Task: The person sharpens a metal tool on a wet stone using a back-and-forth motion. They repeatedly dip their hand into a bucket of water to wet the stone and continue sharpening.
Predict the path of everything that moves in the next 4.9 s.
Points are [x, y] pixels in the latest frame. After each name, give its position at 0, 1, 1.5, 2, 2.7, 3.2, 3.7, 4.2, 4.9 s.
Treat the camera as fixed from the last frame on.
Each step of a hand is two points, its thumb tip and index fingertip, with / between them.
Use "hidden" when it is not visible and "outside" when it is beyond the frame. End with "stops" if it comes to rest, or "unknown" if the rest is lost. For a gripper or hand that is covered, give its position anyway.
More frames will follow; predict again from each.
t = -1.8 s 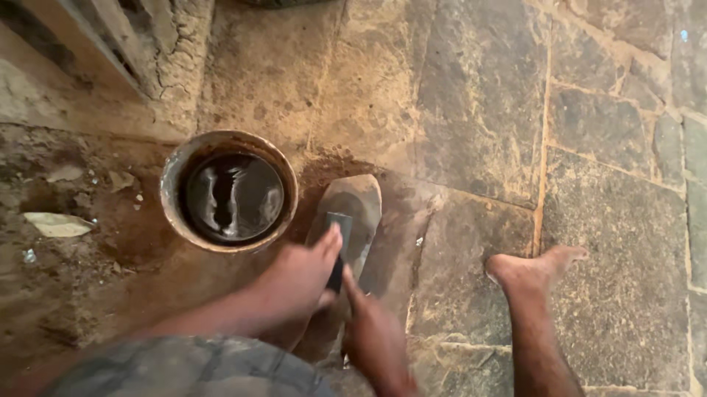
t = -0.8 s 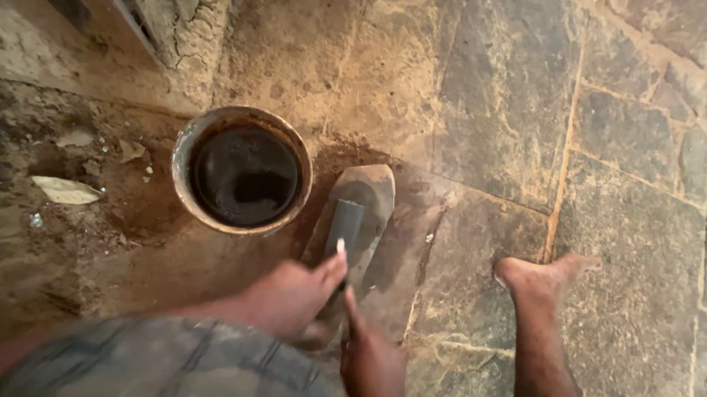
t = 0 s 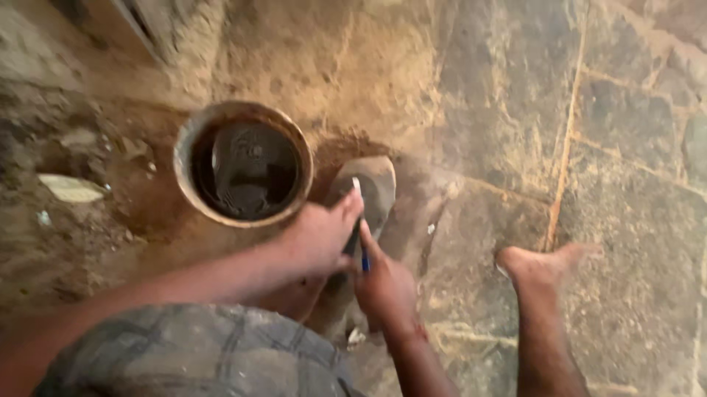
chisel with wooden handle and blue collar: [365, 258] [373, 241] [386, 295] [379, 289] [388, 352] [383, 346] [370, 294] [366, 290] [362, 345]
left hand: [344, 274]/[355, 202] [363, 261]/[361, 221] [270, 199]/[260, 200] [377, 315]/[383, 256] [366, 247]/[359, 241] [355, 233]/[348, 235] [334, 274]/[364, 246] [328, 265]/[358, 235] [328, 324]/[363, 278]
right hand: [351, 267]/[362, 225] [366, 255]/[376, 210] [400, 309]/[377, 266] [396, 302]/[376, 266] [398, 371]/[375, 316] [393, 361]/[372, 314] [389, 300]/[368, 270] [524, 230]/[546, 246] [558, 232]/[544, 246]

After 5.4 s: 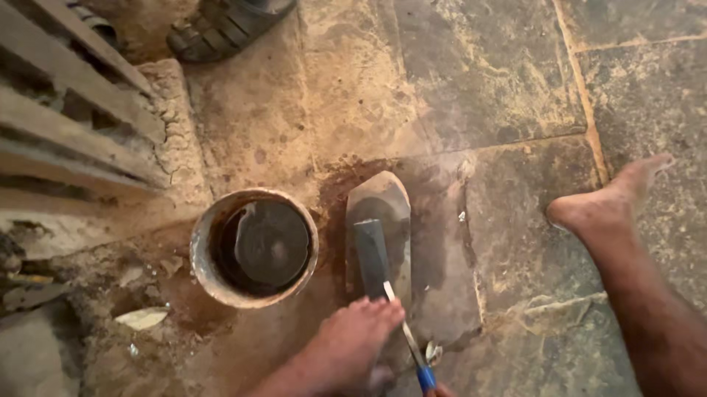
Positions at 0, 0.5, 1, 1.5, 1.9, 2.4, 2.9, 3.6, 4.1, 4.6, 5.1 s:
chisel with wooden handle and blue collar: [425, 375] [426, 388] [418, 363] [378, 230] [410, 305] [407, 307] [403, 309] [407, 294] [402, 291] [399, 302] [412, 311]
left hand: [385, 362]/[397, 299] [383, 376]/[393, 306] [391, 358]/[410, 306] [394, 288]/[396, 262] [396, 284]/[397, 265] [348, 272]/[379, 276] [388, 299]/[391, 269] [372, 301]/[381, 243] [379, 307]/[381, 244] [384, 317]/[384, 243] [389, 325]/[388, 253]
right hand: [642, 165]/[577, 176] [439, 315]/[432, 293] [672, 141]/[583, 160] [350, 318]/[359, 252] [260, 332]/[278, 292] [312, 248]/[339, 270] [541, 206]/[514, 207] [645, 176]/[573, 181] [648, 170]/[577, 168] [570, 223]/[537, 217] [424, 355]/[423, 326]

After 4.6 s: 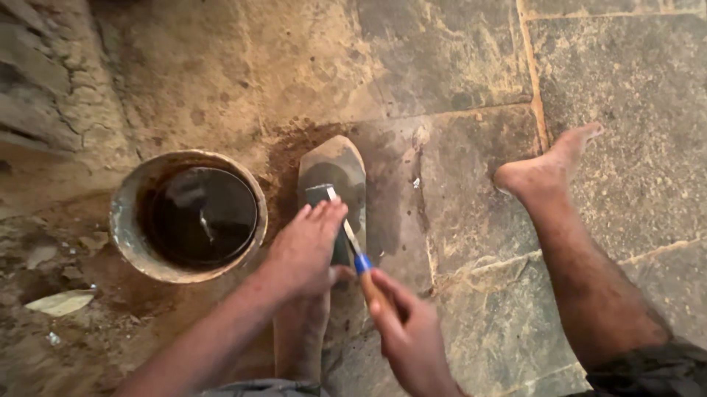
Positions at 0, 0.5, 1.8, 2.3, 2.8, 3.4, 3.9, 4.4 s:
chisel with wooden handle and blue collar: [362, 262] [376, 271] [370, 243] [373, 247] [376, 252] [386, 300] [396, 316] [394, 328]
left hand: [348, 278]/[346, 203] [353, 286]/[351, 214] [356, 268]/[344, 187] [353, 273]/[343, 194] [353, 272]/[343, 196] [357, 316]/[357, 237] [359, 335]/[358, 254] [358, 337]/[359, 253]
right hand: [529, 177]/[498, 173] [387, 312]/[387, 284] [393, 294]/[391, 268] [394, 298]/[396, 273] [396, 303]/[393, 280] [398, 332]/[397, 299] [401, 323]/[401, 294] [402, 344]/[401, 311]

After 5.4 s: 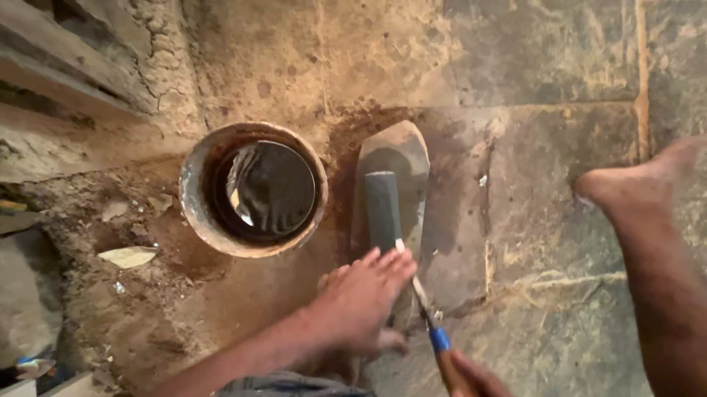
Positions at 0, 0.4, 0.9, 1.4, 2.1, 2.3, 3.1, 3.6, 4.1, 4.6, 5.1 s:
chisel with wooden handle and blue collar: [440, 339] [434, 330] [436, 343] [436, 350] [420, 241] [431, 313] [429, 260] [433, 260] [430, 267] [430, 291] [434, 302]
left hand: [397, 346]/[403, 259] [395, 341]/[403, 254] [396, 348]/[406, 262] [395, 354]/[400, 261] [402, 267]/[394, 182] [402, 321]/[407, 233] [404, 279]/[402, 197] [410, 276]/[407, 198] [418, 285]/[408, 201] [404, 301]/[407, 220] [398, 309]/[407, 228]
right hand: [448, 346]/[443, 318] [441, 347]/[441, 308] [438, 342]/[440, 308] [442, 342]/[442, 306] [443, 299]/[441, 271] [438, 332]/[442, 303] [449, 314]/[448, 288] [455, 313]/[456, 285] [447, 310]/[450, 280] [440, 317]/[441, 287] [447, 343]/[451, 313]

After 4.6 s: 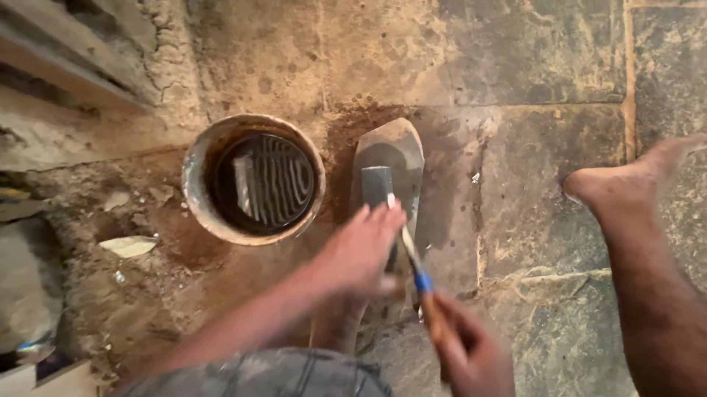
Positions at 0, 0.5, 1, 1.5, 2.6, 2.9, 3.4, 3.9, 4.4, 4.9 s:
chisel with wooden handle and blue collar: [423, 282] [427, 294] [424, 309] [424, 317] [411, 236] [379, 236] [395, 229] [386, 260] [384, 269] [383, 268]
left hand: [398, 292]/[401, 212] [392, 300]/[401, 220] [390, 318]/[398, 234] [388, 321]/[399, 239] [375, 226]/[383, 174] [377, 218]/[384, 164] [371, 258]/[382, 204] [353, 300]/[362, 223] [353, 305]/[366, 228] [349, 309]/[368, 228]
right hand: [433, 309]/[434, 279] [439, 334]/[443, 305] [431, 310]/[432, 283] [432, 305]/[434, 280] [432, 261]/[422, 212] [400, 221]/[387, 170] [389, 242]/[377, 192] [402, 281]/[391, 236] [396, 293]/[379, 237] [409, 309]/[390, 248]

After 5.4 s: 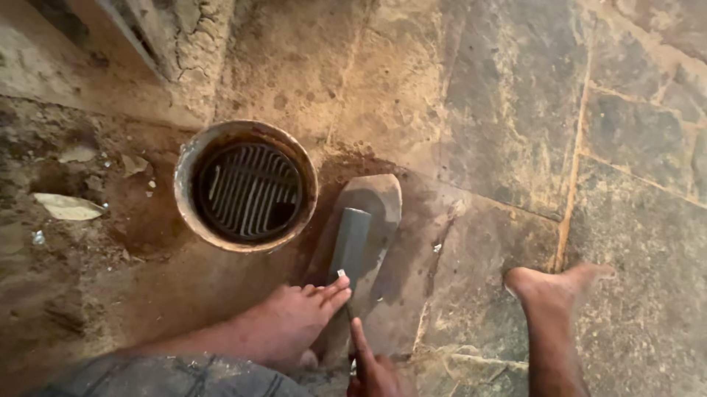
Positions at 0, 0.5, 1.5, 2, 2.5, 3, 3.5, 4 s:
chisel with wooden handle and blue collar: [350, 320] [358, 306] [379, 321] [367, 383] [371, 388] [374, 379] [381, 366] [377, 348]
left hand: [309, 345]/[341, 275] [317, 348]/[351, 270] [345, 329]/[360, 250] [332, 379]/[362, 289] [330, 389]/[364, 300] [330, 379]/[365, 296] [344, 365]/[379, 280] [343, 351]/[373, 271]
right hand: [356, 367]/[352, 303] [364, 364]/[359, 296] [388, 387]/[396, 328] [459, 320]/[451, 299] [585, 243]/[556, 240] [610, 259]/[553, 247] [575, 251]/[517, 245] [405, 335]/[407, 310]

